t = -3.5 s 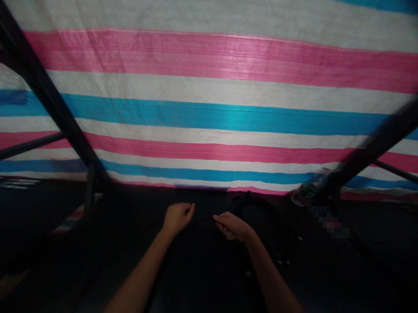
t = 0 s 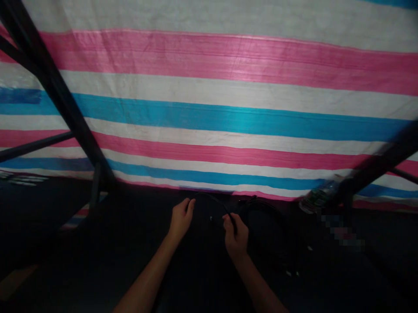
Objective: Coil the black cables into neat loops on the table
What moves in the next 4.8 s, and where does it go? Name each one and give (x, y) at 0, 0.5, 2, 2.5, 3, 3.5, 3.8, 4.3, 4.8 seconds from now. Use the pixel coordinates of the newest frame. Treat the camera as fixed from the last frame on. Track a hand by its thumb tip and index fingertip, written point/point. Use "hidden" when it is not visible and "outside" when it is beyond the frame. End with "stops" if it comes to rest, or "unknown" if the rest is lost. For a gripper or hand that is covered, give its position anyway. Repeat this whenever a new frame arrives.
black cable with silver connectors: (210, 197) (213, 196) (218, 203) (215, 202) (207, 211) (205, 212) (204, 215) (210, 209) (213, 202)
left hand: (194, 201)/(193, 211) (199, 204)/(195, 213) (198, 209)/(199, 214) (199, 211)/(198, 219) (196, 209)/(198, 212) (198, 210)/(199, 211) (199, 213)/(200, 215) (202, 213)/(203, 216) (198, 210)/(200, 212)
right hand: (227, 217)/(224, 220) (224, 214)/(224, 211) (245, 202)/(242, 201) (236, 204)/(236, 201) (219, 219)/(214, 218) (215, 220)/(209, 210) (215, 224)/(207, 217) (222, 210)/(217, 209) (233, 207)/(228, 202)

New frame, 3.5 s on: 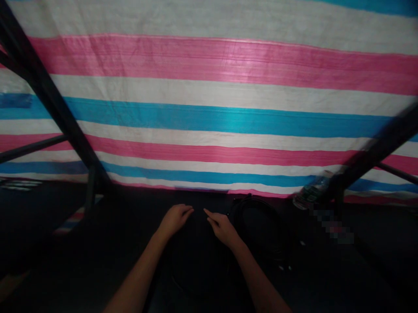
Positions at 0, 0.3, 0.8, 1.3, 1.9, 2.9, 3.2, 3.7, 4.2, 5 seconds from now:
black cable with silver connectors: (200, 211) (199, 214) (205, 208) (208, 202) (197, 212) (203, 203) (202, 204) (201, 210) (201, 214) (206, 202)
left hand: (192, 210)/(194, 211) (194, 213)/(195, 214) (196, 212)/(198, 215) (193, 209)/(195, 211) (190, 208)/(188, 214) (187, 206)/(188, 210) (184, 204)/(185, 209) (192, 211)/(194, 214) (194, 217)/(192, 218) (189, 209)/(191, 212)
right hand: (209, 219)/(203, 209) (209, 222)/(201, 216) (217, 209)/(212, 208) (227, 205)/(222, 200) (207, 223)/(203, 225) (232, 201)/(230, 200) (223, 209)/(222, 210) (210, 216)/(208, 212) (206, 228)/(205, 229) (231, 205)/(227, 202)

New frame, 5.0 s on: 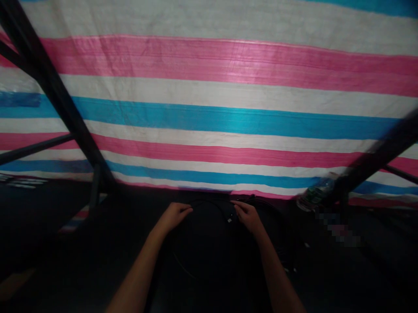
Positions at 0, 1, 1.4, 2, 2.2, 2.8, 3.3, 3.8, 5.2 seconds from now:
black cable with silver connectors: (209, 203) (204, 211) (205, 217) (216, 211) (214, 211) (203, 211) (206, 216) (208, 215) (209, 213)
left hand: (192, 209)/(194, 212) (200, 214)/(200, 216) (201, 216)/(200, 220) (205, 216)/(209, 216) (200, 210)/(203, 209) (187, 202)/(188, 199) (201, 213)/(203, 214) (193, 207)/(194, 209) (200, 210)/(192, 221)
right hand: (234, 206)/(230, 203) (213, 218)/(207, 219) (213, 224)/(206, 225) (233, 205)/(228, 204) (237, 203)/(233, 202) (220, 221)/(216, 222) (216, 219)/(210, 215) (234, 207)/(228, 203) (221, 210)/(224, 216)

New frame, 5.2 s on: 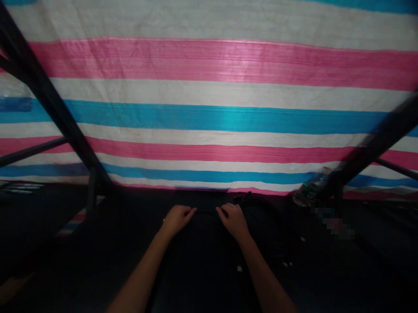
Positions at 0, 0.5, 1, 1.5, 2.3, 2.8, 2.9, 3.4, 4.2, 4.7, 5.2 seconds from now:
black cable with silver connectors: (206, 212) (206, 212) (205, 207) (198, 205) (204, 203) (201, 224) (202, 225) (193, 232) (198, 229) (198, 231) (200, 238)
left hand: (196, 209)/(189, 220) (201, 212)/(194, 222) (187, 203)/(179, 214) (164, 190)/(164, 200) (192, 204)/(190, 202) (197, 212)/(194, 211) (200, 219)/(197, 216) (169, 193)/(174, 195) (181, 204)/(184, 199) (180, 198)/(179, 199) (195, 205)/(197, 210)
right hand: (218, 208)/(220, 215) (213, 211)/(218, 217) (223, 204)/(226, 210) (232, 201)/(231, 205) (225, 202)/(221, 206) (209, 233)/(200, 231) (209, 235)/(201, 234) (213, 244)/(207, 242) (219, 209)/(213, 207) (224, 204)/(219, 202) (212, 212)/(212, 224)

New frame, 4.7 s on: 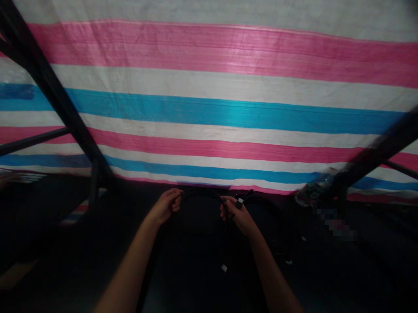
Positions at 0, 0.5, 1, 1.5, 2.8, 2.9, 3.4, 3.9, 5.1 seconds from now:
black cable with silver connectors: (200, 226) (201, 233) (200, 249) (207, 236) (206, 226) (206, 225) (207, 238) (204, 248) (203, 234)
left hand: (182, 194)/(181, 194) (198, 201)/(199, 206) (212, 219)/(207, 222) (199, 205)/(198, 206) (190, 195)/(188, 205) (191, 196)/(190, 205) (199, 203)/(200, 216) (209, 216)/(201, 227) (194, 198)/(194, 207)
right hand: (226, 201)/(221, 198) (214, 208)/(214, 219) (202, 228)/(202, 232) (215, 209)/(216, 216) (225, 204)/(225, 212) (225, 205)/(225, 212) (217, 212)/(219, 219) (210, 220)/(212, 229) (221, 211)/(221, 216)

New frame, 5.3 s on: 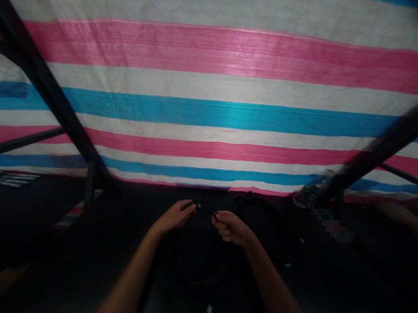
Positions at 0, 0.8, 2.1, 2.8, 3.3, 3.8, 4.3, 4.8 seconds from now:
black cable with silver connectors: (202, 242) (198, 243) (199, 242) (194, 238) (193, 241) (192, 242) (190, 254) (190, 248)
left hand: (197, 206)/(196, 212) (198, 206)/(195, 212) (198, 209)/(199, 203) (190, 201)/(193, 197) (178, 193)/(179, 194) (188, 200)/(187, 192) (203, 216)/(206, 210) (190, 205)/(193, 202)
right hand: (216, 216)/(215, 222) (213, 212)/(214, 220) (213, 213)/(216, 222) (210, 213)/(215, 220) (210, 212)/(209, 214) (211, 212)/(209, 215) (207, 221)/(208, 228) (206, 222)/(202, 220)

